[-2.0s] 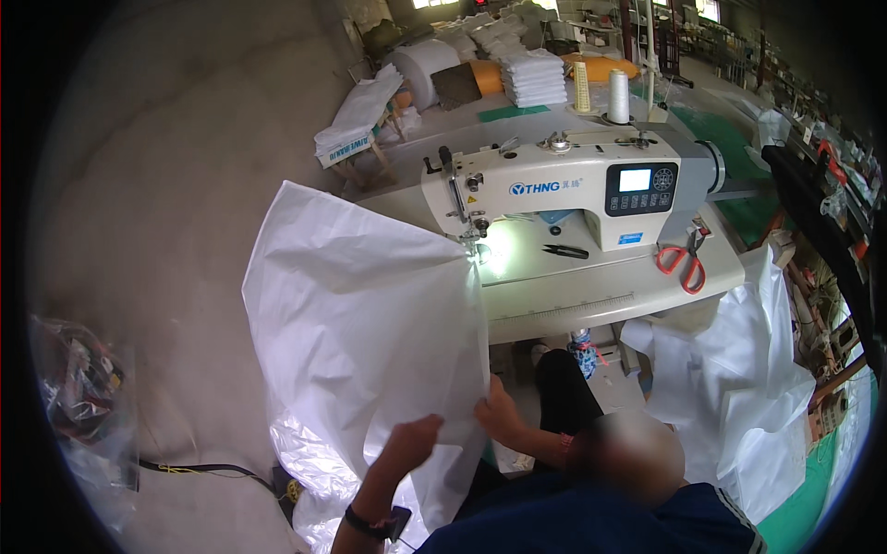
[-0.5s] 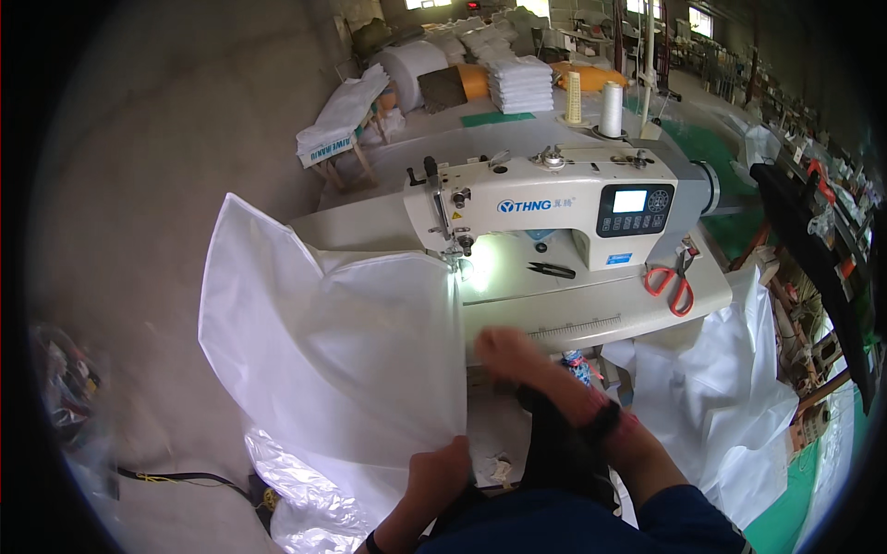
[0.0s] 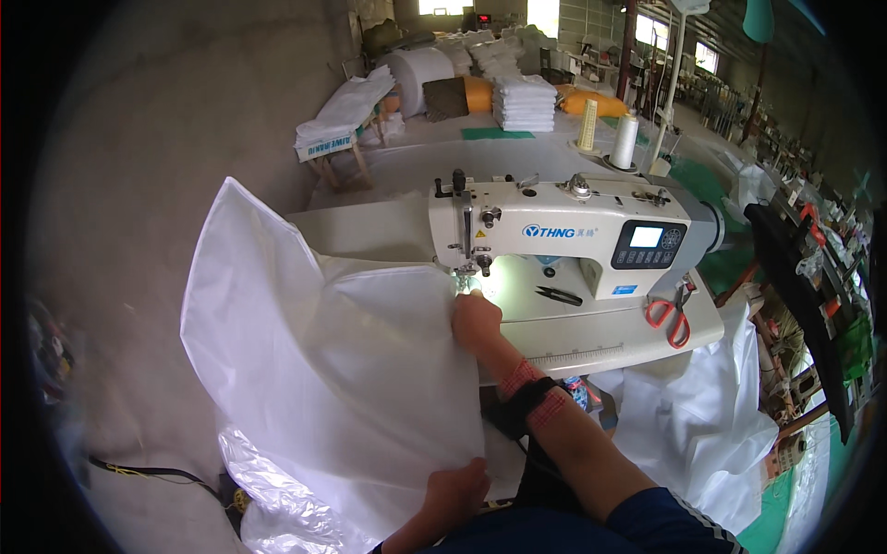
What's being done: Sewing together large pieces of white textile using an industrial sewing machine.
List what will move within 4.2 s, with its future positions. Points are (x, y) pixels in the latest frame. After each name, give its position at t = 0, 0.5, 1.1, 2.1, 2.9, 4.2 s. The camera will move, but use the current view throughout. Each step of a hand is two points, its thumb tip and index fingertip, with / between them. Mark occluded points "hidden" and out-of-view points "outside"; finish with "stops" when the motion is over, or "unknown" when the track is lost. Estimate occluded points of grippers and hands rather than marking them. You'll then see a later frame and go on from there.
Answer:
large white textile sheet: (340, 374) (339, 371) (341, 370) (334, 334) (342, 319) (345, 346)
left hand: (485, 480)/(482, 477) (467, 454)/(467, 451) (479, 455)/(471, 457) (395, 386)/(391, 380) (344, 308)/(334, 287) (357, 426)/(356, 392)
right hand: (461, 311)/(463, 306) (467, 336)/(466, 332) (464, 365)/(471, 349) (464, 322)/(468, 319) (401, 499)/(385, 490) (374, 470)/(365, 447)

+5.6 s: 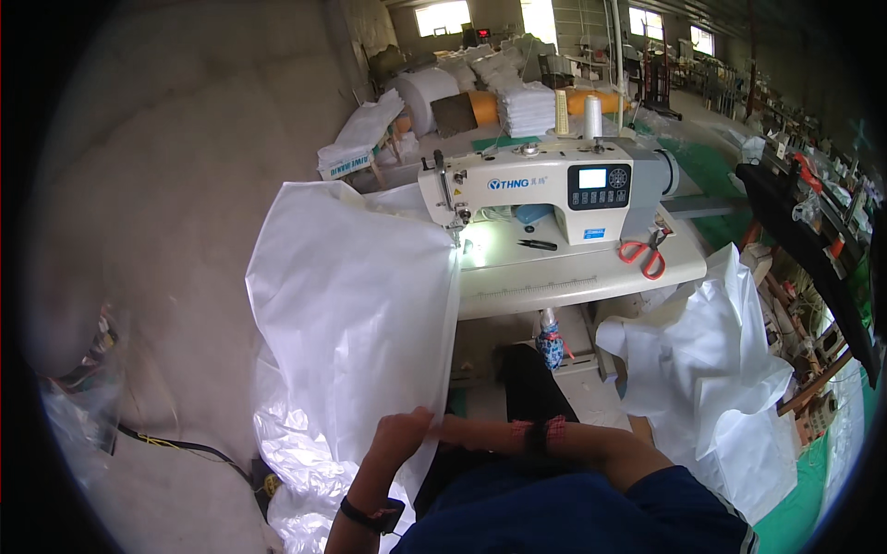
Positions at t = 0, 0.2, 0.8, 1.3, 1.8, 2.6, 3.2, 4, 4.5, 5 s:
large white textile sheet: (358, 312) (353, 312) (355, 316) (355, 305) (360, 297) (361, 283) (365, 275) (369, 281) (367, 289) (367, 296)
left hand: (425, 421)/(425, 417) (427, 427)/(432, 421) (451, 437)/(437, 433) (445, 448)/(442, 453) (453, 430)/(445, 437) (463, 371)/(455, 376) (464, 352)/(464, 358) (365, 299)/(357, 283) (365, 274)/(356, 263) (356, 315)/(344, 303)
right hand: (422, 442)/(422, 441) (414, 498)/(418, 499) (468, 459)/(473, 464) (467, 275)/(475, 279) (461, 301)/(465, 286) (463, 319)/(471, 290) (462, 319)/(470, 292) (461, 298)/(465, 278) (459, 277)/(466, 260) (439, 358)/(437, 355)

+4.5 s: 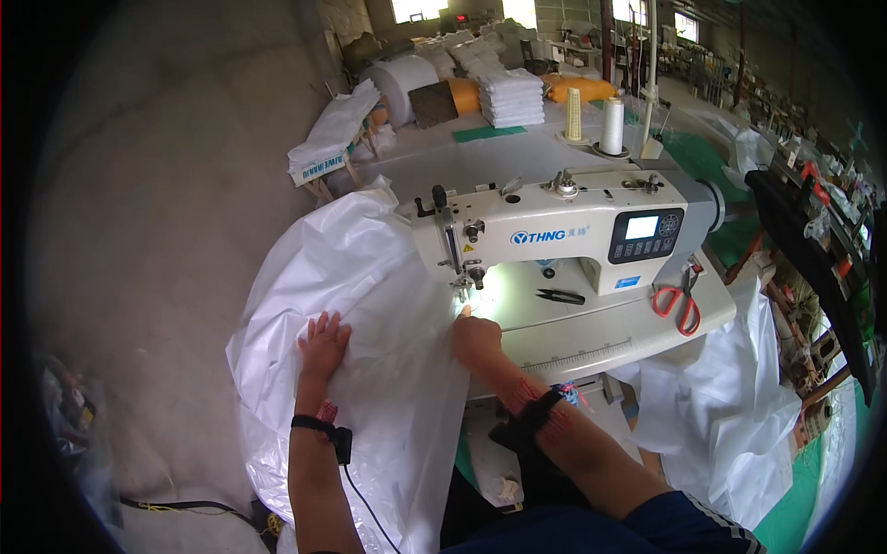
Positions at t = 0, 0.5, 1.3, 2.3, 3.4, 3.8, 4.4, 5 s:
large white textile sheet: (353, 353) (354, 364) (337, 315) (361, 386) (370, 371) (358, 350) stops
left hand: (348, 332)/(336, 316) (344, 392)/(328, 376) (303, 350)/(298, 343) (439, 430)/(435, 420) (255, 392)/(252, 392) (375, 359)/(359, 339) (478, 405)/(464, 401) (429, 334)/(420, 313)
right hand: (465, 335)/(471, 311) (446, 427)/(442, 420) (378, 382)/(372, 374) (482, 388)/(475, 376) (512, 497)/(513, 503) (459, 423)/(462, 406) (494, 347)/(497, 344) (470, 331)/(483, 327)

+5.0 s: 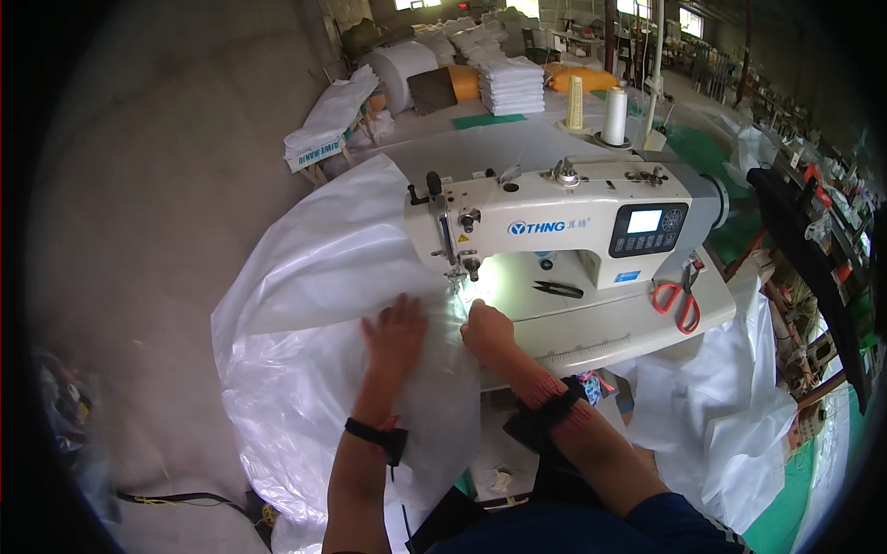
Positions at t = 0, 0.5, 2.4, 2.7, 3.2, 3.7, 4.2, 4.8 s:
large white textile sheet: (346, 339) (349, 347) (343, 352) (341, 348) (318, 361) (344, 377) (350, 404) (367, 389)
left hand: (422, 325)/(413, 303) (322, 335)/(320, 303) (414, 409)/(410, 410) (329, 373)/(314, 355) (359, 353)/(353, 350) (430, 527)/(423, 521) outside (290, 518)/(262, 512)
right hand: (465, 323)/(477, 319) (471, 415)/(486, 411) (470, 361)/(475, 350) (464, 343)/(467, 330) (452, 370)/(462, 370) (487, 487)/(486, 480) (555, 444)/(559, 438) (556, 476)/(566, 469)

